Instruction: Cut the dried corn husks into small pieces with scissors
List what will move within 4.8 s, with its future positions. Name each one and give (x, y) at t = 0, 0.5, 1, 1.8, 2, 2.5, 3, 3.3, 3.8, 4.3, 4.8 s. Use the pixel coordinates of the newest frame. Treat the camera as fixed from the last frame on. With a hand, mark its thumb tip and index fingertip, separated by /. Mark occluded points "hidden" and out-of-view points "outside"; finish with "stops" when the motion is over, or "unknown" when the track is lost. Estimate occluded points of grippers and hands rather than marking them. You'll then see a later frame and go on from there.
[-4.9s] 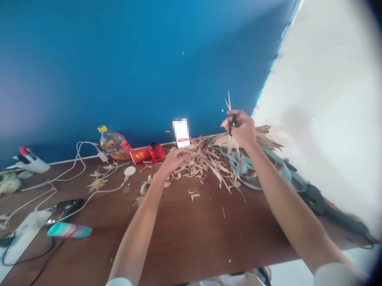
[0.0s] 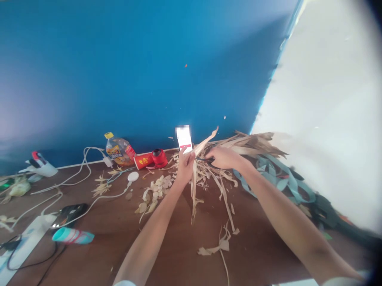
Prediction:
black-handled scissors: (205, 160) (205, 159) (194, 155) (226, 124) (216, 130) (203, 140) (202, 146) (201, 147) (202, 142) (200, 150) (201, 149)
dried corn husk leaf: (202, 145) (194, 144) (171, 136) (192, 140) (194, 140) (201, 144) (197, 144) (194, 144) stops
left hand: (194, 154)/(197, 154) (191, 154)/(195, 152) (184, 150)/(187, 150) (191, 154)/(193, 158) (193, 155)/(194, 160) (201, 160)/(201, 163) (201, 158)/(199, 159) (198, 157)/(195, 160) (195, 157)/(193, 160) (195, 160)/(193, 158) (197, 162)/(195, 159)
right hand: (216, 161)/(213, 166) (216, 162)/(214, 166) (194, 163)/(191, 155) (229, 134)/(229, 126) (220, 140)/(218, 129) (204, 150)/(203, 141) (203, 153)/(199, 143) (199, 155)/(196, 144) (201, 153)/(199, 142) (200, 158)/(196, 145) (202, 158)/(197, 146)

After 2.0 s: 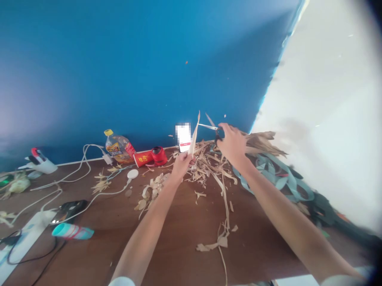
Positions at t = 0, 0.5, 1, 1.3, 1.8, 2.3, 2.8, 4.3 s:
black-handled scissors: (215, 129) (203, 139) (202, 145) (200, 146) (202, 141) (199, 149) (200, 148) (204, 145)
dried corn husk leaf: (194, 139) (201, 143) (197, 143) (194, 143) (194, 141) (191, 143) (193, 144) (186, 152)
left hand: (193, 154)/(194, 159) (200, 159)/(201, 162) (200, 157)/(198, 158) (198, 156)/(195, 158) (195, 156)/(193, 158) (195, 159)/(192, 157) (196, 161)/(194, 158) (192, 162)/(192, 158)
right hand: (219, 139)/(218, 128) (204, 149)/(203, 140) (203, 152)/(199, 142) (199, 154)/(196, 143) (200, 152)/(199, 141) (200, 157)/(196, 144) (201, 157)/(197, 145) (205, 155)/(201, 145)

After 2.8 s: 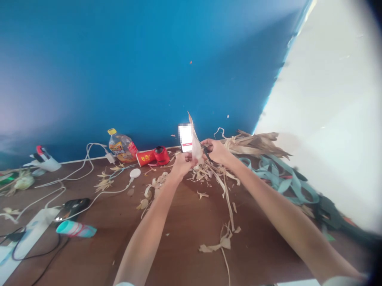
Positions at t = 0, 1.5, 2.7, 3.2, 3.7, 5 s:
dried corn husk leaf: (196, 144) (189, 152) (196, 156) (197, 156) (199, 155) (194, 148)
left hand: (199, 161)/(197, 158) (195, 162)/(195, 159) (191, 167)/(190, 170) (197, 160)/(193, 170) (195, 157)/(192, 165) (191, 150)/(193, 153)
right hand: (204, 157)/(200, 145) (209, 155)/(204, 145) (204, 156)/(204, 151) (201, 159)/(199, 151) (206, 157)/(202, 148) (200, 165)/(197, 160)

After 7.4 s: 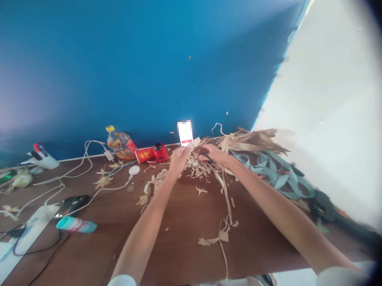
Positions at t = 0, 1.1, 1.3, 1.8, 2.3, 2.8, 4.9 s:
black-handled scissors: (199, 151) (197, 151) (196, 152) (199, 150) (202, 143) (199, 145) (182, 139)
dried corn husk leaf: (192, 145) (187, 147) (186, 150) (187, 151) (195, 152) (191, 151) (177, 144)
left hand: (189, 147)/(191, 152) (187, 147)/(189, 152) (188, 147)/(190, 153) (187, 147)/(188, 153) (198, 153)/(201, 155) (194, 150)/(196, 153) (179, 141)/(179, 144)
right hand: (198, 160)/(193, 152) (196, 161)/(191, 157) (196, 159)/(191, 154) (194, 156)/(194, 153) (193, 149)/(195, 142) (193, 155)/(189, 147) unknown

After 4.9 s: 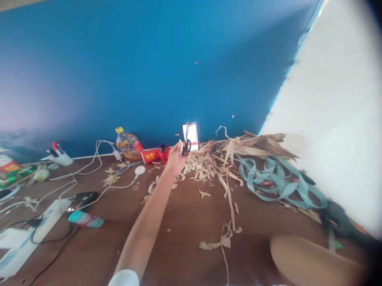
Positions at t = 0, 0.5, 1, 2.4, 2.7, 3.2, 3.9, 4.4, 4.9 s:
black-handled scissors: (186, 142) (201, 145) (201, 147) (206, 164) (205, 167) stops
dried corn husk leaf: (181, 146) (196, 151) (196, 151) (192, 160) (193, 162) (191, 162) stops
left hand: (183, 144)/(183, 147) (196, 147)/(198, 153) (199, 148)/(198, 151) (197, 162)/(197, 161) (196, 161)/(198, 164) unknown

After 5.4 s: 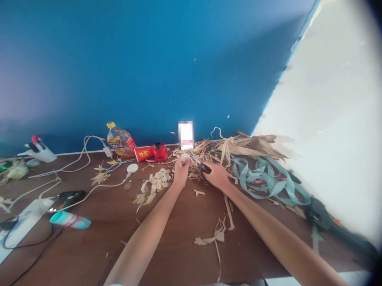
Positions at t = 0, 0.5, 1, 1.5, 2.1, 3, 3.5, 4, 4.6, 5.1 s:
right hand: (204, 171)/(200, 164) (203, 173)/(200, 167) (203, 173)/(200, 170) (203, 172)/(201, 172) (204, 172)/(201, 170) (204, 172)/(201, 166) stops

